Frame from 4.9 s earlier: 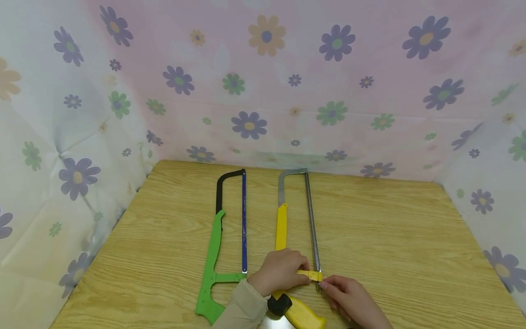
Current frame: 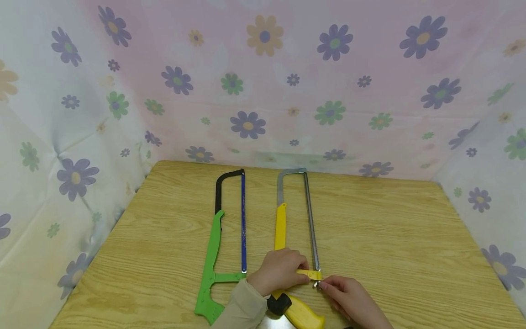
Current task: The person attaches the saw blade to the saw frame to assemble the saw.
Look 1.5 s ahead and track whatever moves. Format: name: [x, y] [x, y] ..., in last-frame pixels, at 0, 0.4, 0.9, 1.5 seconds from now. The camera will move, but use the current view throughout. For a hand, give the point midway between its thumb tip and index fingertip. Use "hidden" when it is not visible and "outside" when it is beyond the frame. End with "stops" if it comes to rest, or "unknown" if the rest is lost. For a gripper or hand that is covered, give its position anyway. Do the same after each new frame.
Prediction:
left hand: [313, 279] [314, 279] [313, 279] [285, 252]
right hand: [326, 290] [327, 290] [328, 287] [349, 271]

